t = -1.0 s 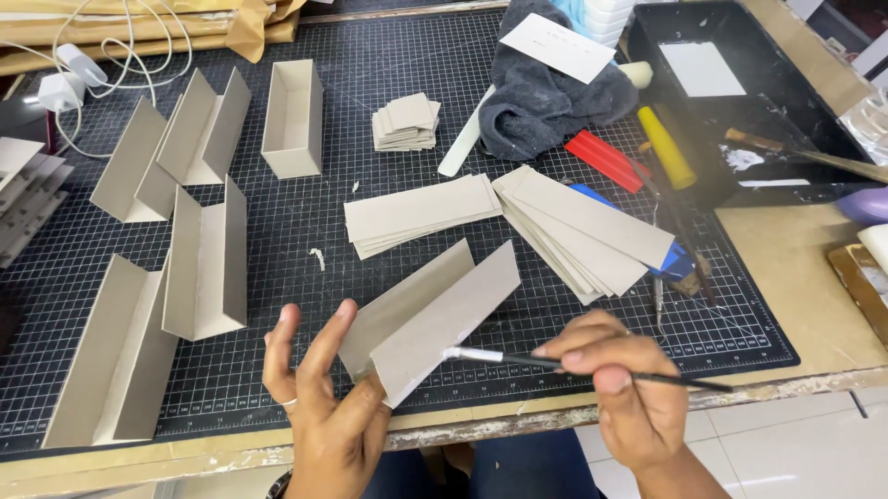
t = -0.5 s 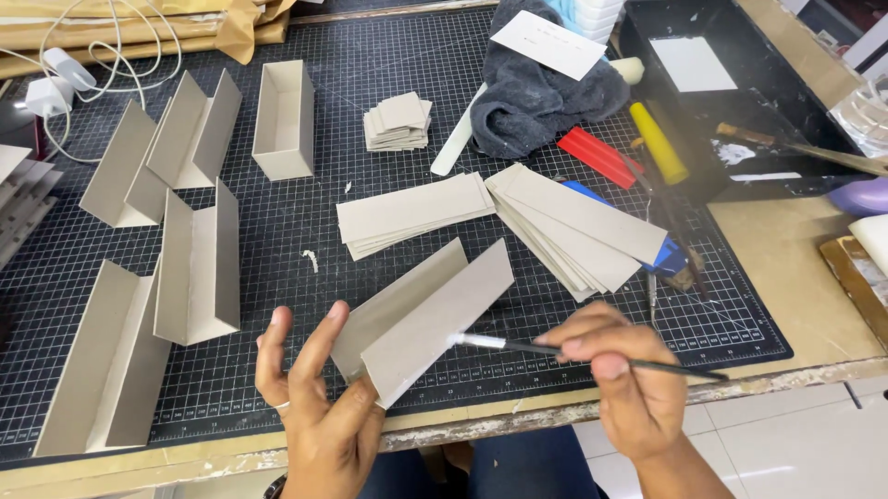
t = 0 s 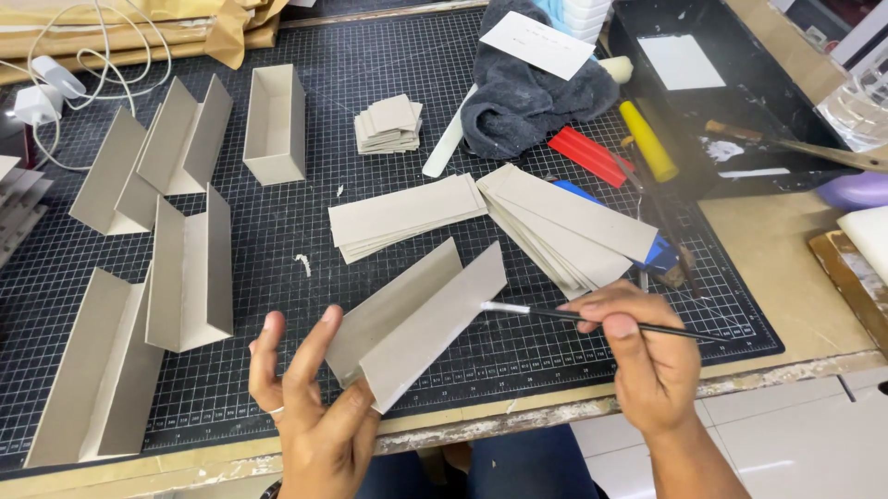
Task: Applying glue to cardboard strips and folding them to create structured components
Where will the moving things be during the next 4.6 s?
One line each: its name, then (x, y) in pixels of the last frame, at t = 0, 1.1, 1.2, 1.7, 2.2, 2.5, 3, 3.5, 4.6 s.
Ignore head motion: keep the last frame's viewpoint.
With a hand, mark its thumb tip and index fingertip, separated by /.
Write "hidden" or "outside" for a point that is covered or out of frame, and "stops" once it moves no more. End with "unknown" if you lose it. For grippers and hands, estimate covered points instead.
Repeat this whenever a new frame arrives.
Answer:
thin black glue brush: (599, 320) (599, 303) (590, 319) (588, 310) (622, 288) (819, 215) (823, 137) (819, 142) (616, 303)
folded grey cardboard channel: (419, 323) (417, 332) (417, 332) (417, 331) (417, 331) (414, 338) (398, 341) (395, 341) (414, 336)
left hand: (372, 378)/(375, 390) (366, 389)/(367, 412) (369, 389)/(367, 414) (374, 392)/(375, 394) (372, 389)/(376, 402) (360, 400)/(359, 412) (340, 392)/(331, 365) (332, 394)/(314, 345) (358, 390)/(366, 404)
right hand: (610, 321)/(589, 316) (635, 292)/(619, 297) (614, 309)/(602, 316) (609, 300)/(594, 304) (636, 276)/(620, 282) (879, 204)/(792, 225) (825, 119)/(804, 140) (824, 124)/(808, 145) (638, 300)/(608, 298)

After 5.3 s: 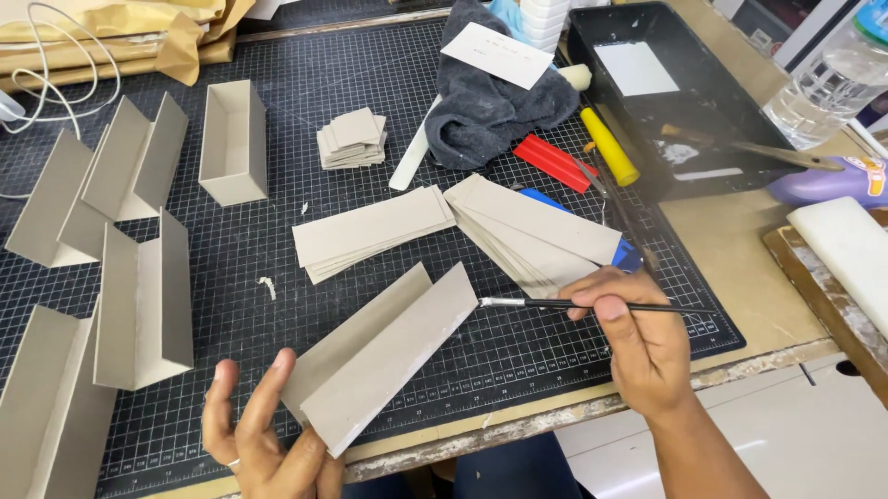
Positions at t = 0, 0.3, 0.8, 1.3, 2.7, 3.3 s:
thin black glue brush: (594, 305) (593, 305) (587, 318) (597, 304) (588, 320) (592, 329)
left hand: (327, 420)/(338, 425) (327, 419)/(337, 426) (324, 421)/(329, 442) (330, 424)/(336, 433) (342, 427)/(342, 435) (336, 431)/(338, 445)
right hand: (606, 303)/(577, 299) (602, 306)/(578, 302) (595, 320)/(569, 315) (609, 304)/(583, 300) (594, 321)/(568, 313) (604, 329)/(575, 324)

